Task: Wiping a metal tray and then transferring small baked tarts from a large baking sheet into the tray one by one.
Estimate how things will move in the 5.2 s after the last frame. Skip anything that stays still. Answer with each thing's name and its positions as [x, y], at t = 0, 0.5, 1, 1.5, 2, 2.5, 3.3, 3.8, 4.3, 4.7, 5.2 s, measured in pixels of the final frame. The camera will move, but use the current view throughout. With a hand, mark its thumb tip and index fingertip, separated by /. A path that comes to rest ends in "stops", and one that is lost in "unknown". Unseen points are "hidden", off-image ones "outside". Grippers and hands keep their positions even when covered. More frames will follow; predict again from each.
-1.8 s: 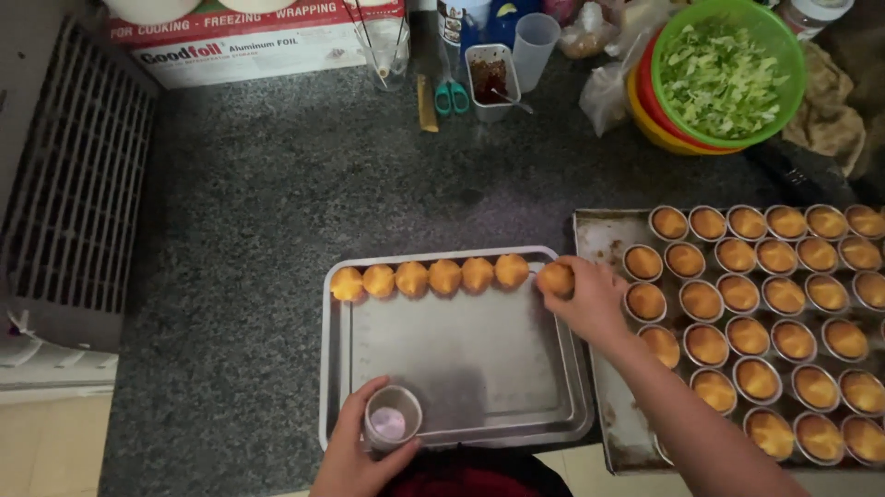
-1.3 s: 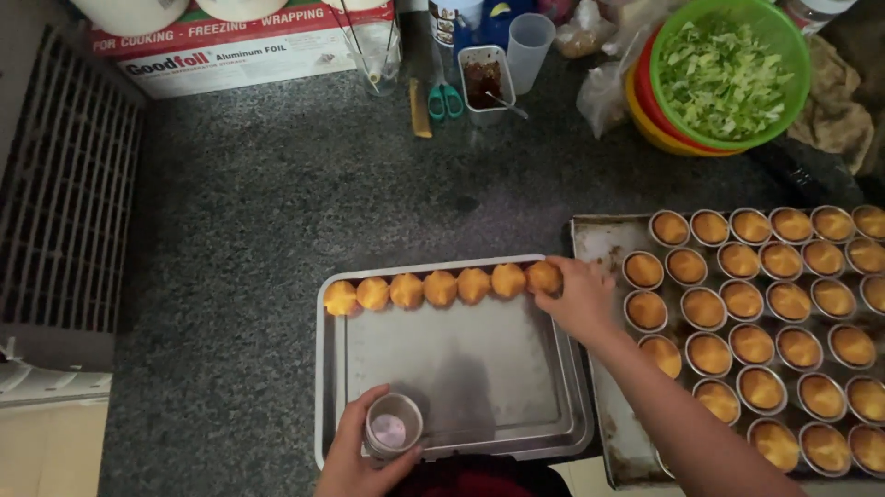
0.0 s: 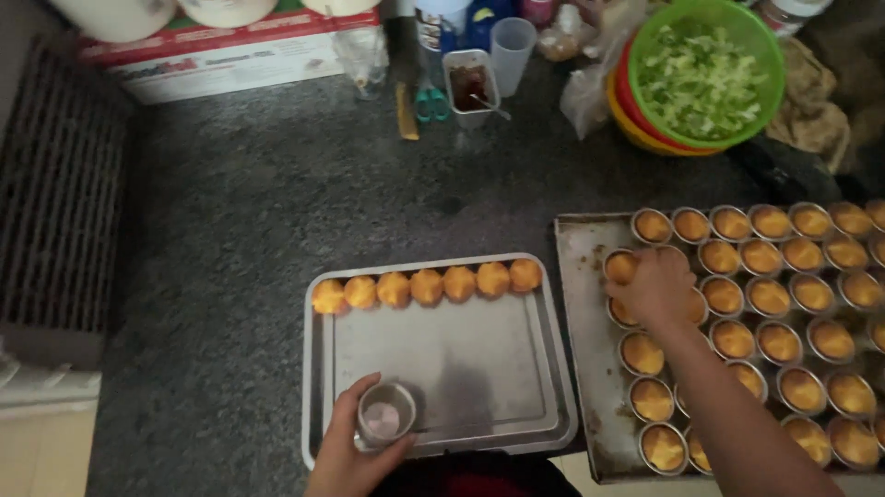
stack of empty metal tart molds: [386, 414] [387, 421] [341, 445] [296, 438] [242, 433] [213, 425] [360, 406] [421, 421] [452, 404] [414, 414] [307, 425]
small golden tart: [621, 266] [566, 307] [387, 411] [331, 428] [309, 381] [326, 331] stops
small golden tart: [622, 311] [622, 311] [622, 311] [622, 311] [622, 311] [622, 311] [622, 311] [628, 306] [549, 360] [438, 411] [379, 348]
small metal tart mold: [621, 269] [538, 309] hidden hidden hidden hidden hidden hidden hidden hidden hidden
small metal tart mold: [622, 312] [622, 312] [622, 312] [622, 312] [622, 312] [622, 312] [622, 312] [627, 309] [526, 358] [427, 409] hidden
left hand: [409, 438]/[377, 378] [410, 447]/[379, 385] [357, 469]/[347, 395] [309, 485]/[311, 395] [251, 467]/[252, 402] [226, 454]/[214, 395] [378, 434]/[356, 374] [448, 448]/[417, 390] [472, 437]/[446, 369] [442, 450]/[432, 375] [330, 449]/[294, 396]
right hand: [605, 281]/[634, 254] [549, 324]/[581, 293] [382, 438]/[405, 393] [316, 459]/[338, 411] [292, 384]/[322, 370] [308, 340]/[341, 319] [616, 338]/[639, 323] [609, 317]/[645, 290] [525, 388]/[547, 346] [424, 441]/[448, 393] [359, 359]/[388, 331]

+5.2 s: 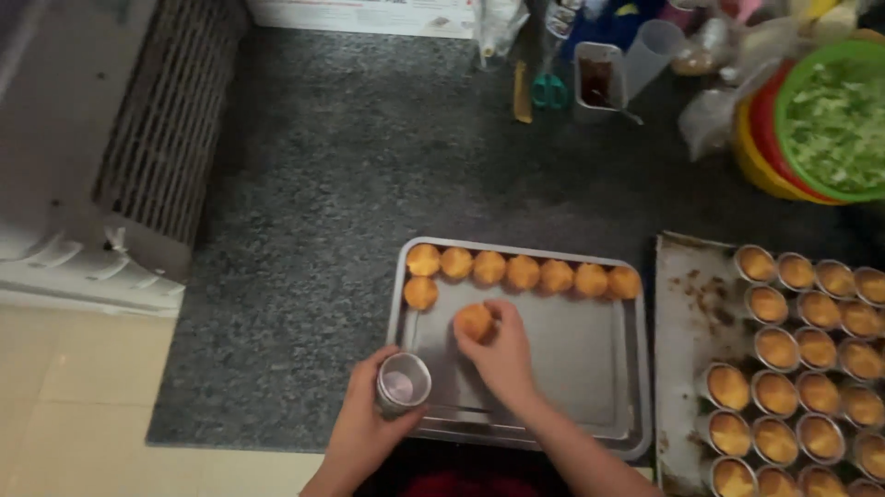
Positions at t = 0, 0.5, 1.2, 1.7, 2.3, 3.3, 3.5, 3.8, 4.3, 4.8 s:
stack of empty metal tart molds: [402, 382] [372, 398] [416, 394] [505, 397] [543, 405] [411, 407] [376, 413] [378, 414] [439, 396] [535, 407]
small golden tart: [473, 323] [453, 299] stops
small golden tart: [727, 385] [727, 385] [727, 385] [725, 385] [662, 386] [509, 323] [494, 302] stops
small metal tart mold: [726, 387] [726, 387] [726, 387] [724, 388] [619, 394] hidden hidden hidden hidden hidden
left hand: [423, 411]/[393, 352] [393, 423]/[364, 366] [433, 426]/[410, 364] [523, 429]/[502, 363] [555, 441]/[544, 371] [433, 436]/[402, 373] [406, 438]/[366, 383] [404, 439]/[368, 383] [459, 432]/[436, 365] [554, 443]/[538, 375]
right hand: [458, 330]/[486, 308] [441, 310]/[467, 289] [530, 344]/[547, 322] [706, 395]/[752, 378] [648, 408]/[687, 381] [494, 329]/[524, 316] [478, 312]/[505, 297] [475, 305]/[500, 291] [550, 351]/[580, 324] [703, 444]/[752, 426]

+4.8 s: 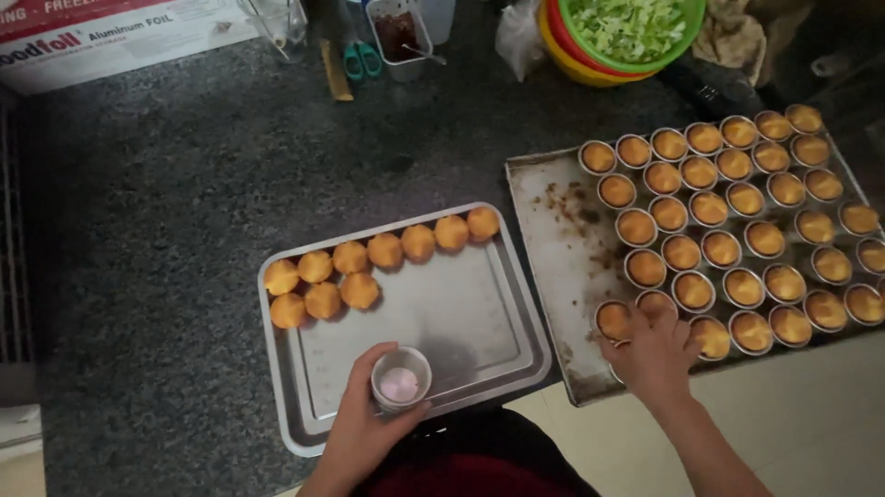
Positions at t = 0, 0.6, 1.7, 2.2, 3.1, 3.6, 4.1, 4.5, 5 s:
stack of empty metal tart molds: [400, 380] [426, 383] [275, 421] [303, 405] [445, 364] [439, 374] [439, 381] [413, 390] [344, 430]
small golden tart: [615, 320] [546, 340] [398, 283] stops
small golden tart: [628, 363] [628, 363] [628, 363] [628, 363] [622, 367] [625, 359] [628, 350] [474, 305] [428, 268]
small metal tart mold: [614, 323] [535, 337] hidden hidden hidden hidden hidden hidden hidden
left hand: [425, 406]/[396, 347] [448, 414]/[419, 351] [299, 436]/[244, 405] [330, 421]/[277, 384] [478, 392]/[445, 333] [470, 406]/[439, 343] [470, 413]/[439, 351] [443, 419]/[407, 359] [376, 445]/[327, 404]
right hand: [595, 340]/[632, 305] [524, 371]/[554, 326] [385, 301]/[393, 281] [404, 313]/[427, 275] [610, 389]/[638, 361] [610, 374]/[643, 367] [617, 368]/[651, 347] [465, 315]/[480, 295] [414, 276]/[431, 258]

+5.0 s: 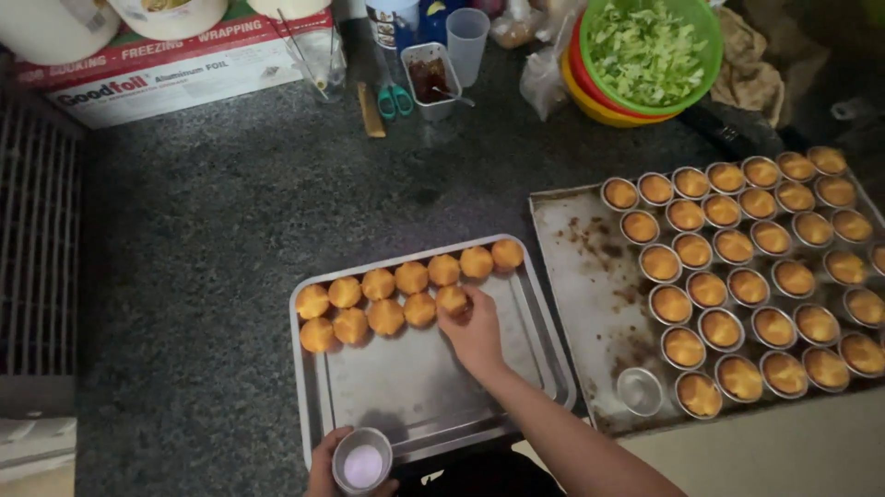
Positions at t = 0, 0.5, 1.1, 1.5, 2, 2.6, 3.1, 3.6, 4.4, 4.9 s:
stack of empty metal tart molds: [362, 461] [416, 400] [646, 394] [650, 394] [644, 392] [644, 392] [644, 392] [648, 402] [655, 390] [655, 390]
small golden tart: [698, 395] [698, 395] [699, 399] [696, 398] [729, 397] [497, 314] [486, 296] stops
small golden tart: [683, 347] [683, 347] [683, 347] [683, 347] [683, 347] [683, 347] [683, 347] [683, 347] [689, 358] [649, 376]
small metal tart mold: [697, 396] [697, 396] [697, 402] [690, 400] [721, 400] [390, 407] [391, 401] [663, 400] hidden hidden
small metal tart mold: [682, 348] [682, 348] [682, 348] [682, 348] [682, 348] [682, 348] [682, 348] [682, 348] [685, 358] [572, 359]
left hand: [395, 479]/[347, 433] [446, 426]/[416, 369] [671, 430]/[664, 362] [673, 423]/[678, 366] [676, 433]/[647, 340] [420, 426]/[379, 381] [421, 426]/[383, 370] [683, 444]/[676, 371] [596, 383]/[568, 333] [545, 332]/[557, 343]
right hand: [439, 308]/[455, 290] [622, 366]/[647, 351] [683, 414]/[728, 378] [683, 413]/[713, 375] [711, 409]/[749, 385] [489, 330]/[505, 293] [485, 334]/[511, 303] [720, 470]/[744, 456] [683, 377]/[714, 351] [678, 410]/[666, 369]

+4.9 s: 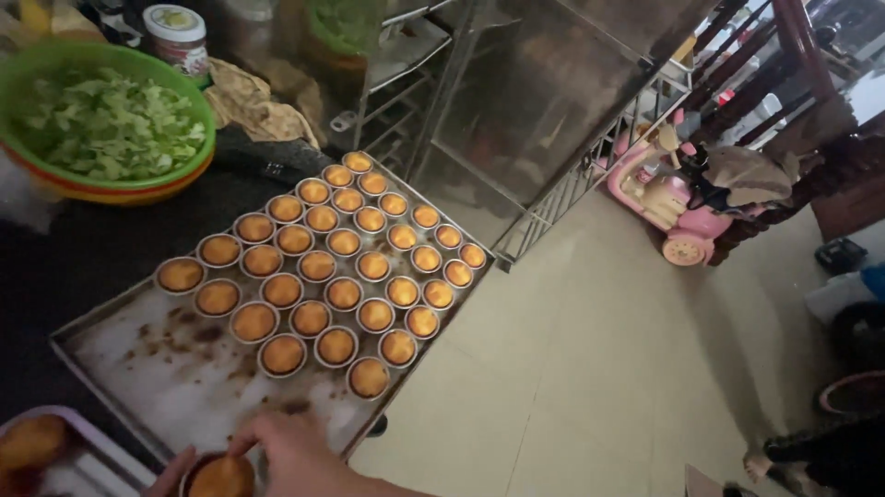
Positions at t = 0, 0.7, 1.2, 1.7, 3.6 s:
stack of empty metal tart molds: [278, 458] [278, 458] [278, 458] [282, 467] outside
small golden tart: [221, 478] outside [67, 463] stops
small golden tart: [368, 377] [368, 377] [368, 377] [368, 377] outside
small metal tart mold: [207, 480] outside outside [278, 464] hidden
small metal tart mold: [368, 380] [368, 380] [368, 380] [368, 380] outside
left hand: [200, 453]/[228, 449] outside outside outside/[252, 440] outside
right hand: outside/[234, 456] outside/[117, 492] outside/[82, 424] [330, 347]/[334, 332] outside

